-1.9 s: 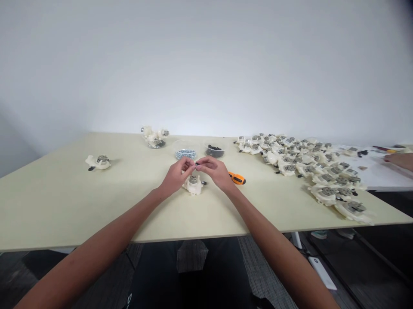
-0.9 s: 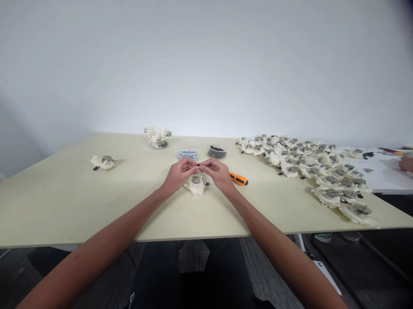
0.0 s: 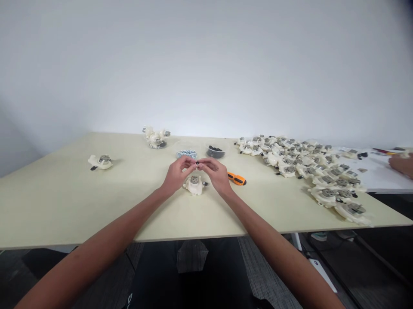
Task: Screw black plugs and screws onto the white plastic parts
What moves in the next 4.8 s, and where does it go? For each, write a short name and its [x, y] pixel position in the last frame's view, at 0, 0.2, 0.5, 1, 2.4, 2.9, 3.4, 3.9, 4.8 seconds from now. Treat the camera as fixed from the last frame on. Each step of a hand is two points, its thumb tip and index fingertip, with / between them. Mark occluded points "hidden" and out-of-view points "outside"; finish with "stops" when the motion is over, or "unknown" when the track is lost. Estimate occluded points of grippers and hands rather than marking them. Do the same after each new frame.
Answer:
orange and black screwdriver: [231, 177] [231, 177] [231, 177] [231, 177] [231, 177] [231, 177] [231, 177] [222, 169] [211, 167]
small black plug with screw: [197, 163] [196, 161] [195, 162] [195, 162] [186, 161] [187, 160] [184, 159] [183, 162] [186, 165]
left hand: [197, 165]/[195, 164] [196, 164]/[195, 162] [195, 165]/[193, 161] [195, 164]/[195, 162] [188, 161]/[187, 160] [188, 161]/[187, 160] [185, 159]/[185, 158] [185, 163]/[184, 163] [185, 165]/[184, 165]

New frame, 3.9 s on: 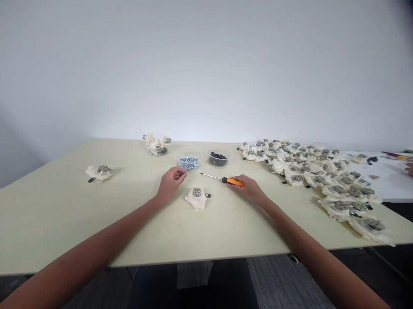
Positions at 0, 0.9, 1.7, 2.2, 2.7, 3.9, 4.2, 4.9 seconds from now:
orange and black screwdriver: [226, 180] [215, 179] [215, 181] [217, 179] stops
right hand: [231, 185]/[229, 181] [221, 183]/[217, 179] [221, 185]/[218, 180] [228, 183]/[229, 168] [231, 175]/[229, 174] [231, 175]/[229, 171] [233, 172]/[229, 171] [232, 171]/[228, 176]

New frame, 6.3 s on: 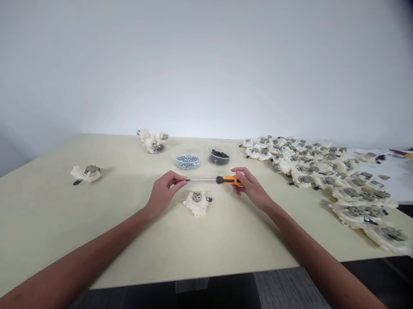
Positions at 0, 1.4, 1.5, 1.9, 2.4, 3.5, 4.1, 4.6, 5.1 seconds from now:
orange and black screwdriver: [220, 179] [223, 171] [224, 173] [222, 180] stops
left hand: [186, 181]/[184, 181] [187, 174]/[189, 169] [188, 176]/[189, 170] [187, 181]/[188, 179] stops
right hand: [237, 173]/[233, 172] [240, 169]/[238, 165] [239, 172]/[239, 167] [240, 175]/[238, 184] [241, 175]/[237, 178] [241, 176]/[238, 173] [242, 172]/[235, 178] [239, 179]/[236, 171] [242, 174]/[236, 173]

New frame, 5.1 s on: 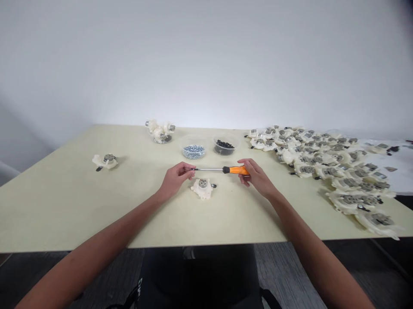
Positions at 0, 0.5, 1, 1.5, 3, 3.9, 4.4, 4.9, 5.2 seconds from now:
white plastic part with metal gear: [203, 188] [203, 188] [203, 188] [203, 188] [203, 188] [210, 182] stops
small black plug with screw: [196, 169] [195, 169] [196, 169] [195, 167] [189, 168] [188, 169] [194, 172] [197, 176] [197, 177]
left hand: [194, 171]/[194, 169] [194, 171]/[194, 168] [194, 171]/[195, 168] [194, 170]/[194, 168] [194, 172]/[189, 167] [191, 170]/[196, 168] [194, 175]/[197, 170] [195, 178]/[199, 178] [196, 179]/[199, 178]
right hand: [245, 164]/[239, 163] [240, 169]/[239, 162] [244, 164]/[240, 160] [241, 170]/[240, 161] [235, 175]/[232, 168] [210, 179]/[209, 175] [210, 179]/[208, 174] stops

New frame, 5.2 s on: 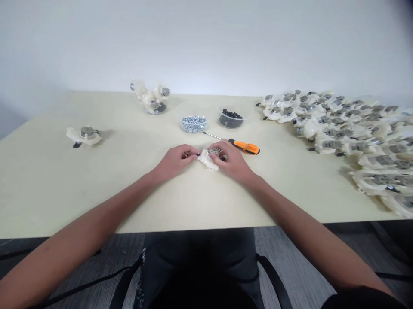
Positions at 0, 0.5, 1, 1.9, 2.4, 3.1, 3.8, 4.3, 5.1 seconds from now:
orange and black screwdriver: [234, 142] [234, 142] [234, 142] [234, 142] [234, 142] [234, 142] [234, 142] [234, 142] [239, 158]
white plastic part with metal gear: [210, 158] [207, 161] [211, 158] [207, 158] [206, 157] [206, 157] [207, 156] [207, 156] [199, 158]
small black plug with screw: [197, 154] [195, 156] [199, 150] [198, 143] [198, 143] [198, 144] [198, 143] [197, 143] [195, 145]
left hand: [197, 156]/[200, 155] [195, 158]/[197, 159] [200, 153]/[199, 155] [197, 145]/[200, 146] [199, 144]/[201, 144] [200, 145]/[196, 149] [198, 141]/[199, 145] [201, 144]/[199, 147] [196, 148]/[194, 149]
right hand: [212, 156]/[208, 151] [209, 158]/[197, 157] [214, 151]/[203, 150] [212, 151]/[203, 144] [212, 151]/[202, 145] [212, 151]/[201, 146] [212, 150]/[202, 146] [216, 148]/[209, 138] [254, 168]/[251, 160]

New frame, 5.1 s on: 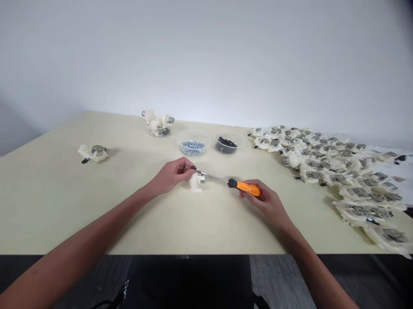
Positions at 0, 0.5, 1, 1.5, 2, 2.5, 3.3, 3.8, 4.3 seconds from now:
orange and black screwdriver: [232, 183] [233, 182] [234, 180] [238, 171] stops
small black plug with screw: [194, 168] [194, 167] [194, 166] [197, 164] [196, 162] [198, 161] stops
left hand: [195, 171]/[192, 172] [195, 171]/[192, 172] [195, 170]/[193, 171] [201, 172]/[199, 167] [197, 168]/[199, 163] [200, 163]/[202, 162] [201, 161]/[201, 166] stops
right hand: [245, 193]/[243, 185] [246, 192]/[243, 185] [247, 189]/[246, 180] [251, 178]/[252, 170] [247, 175]/[247, 168] [248, 179]/[248, 171] stops

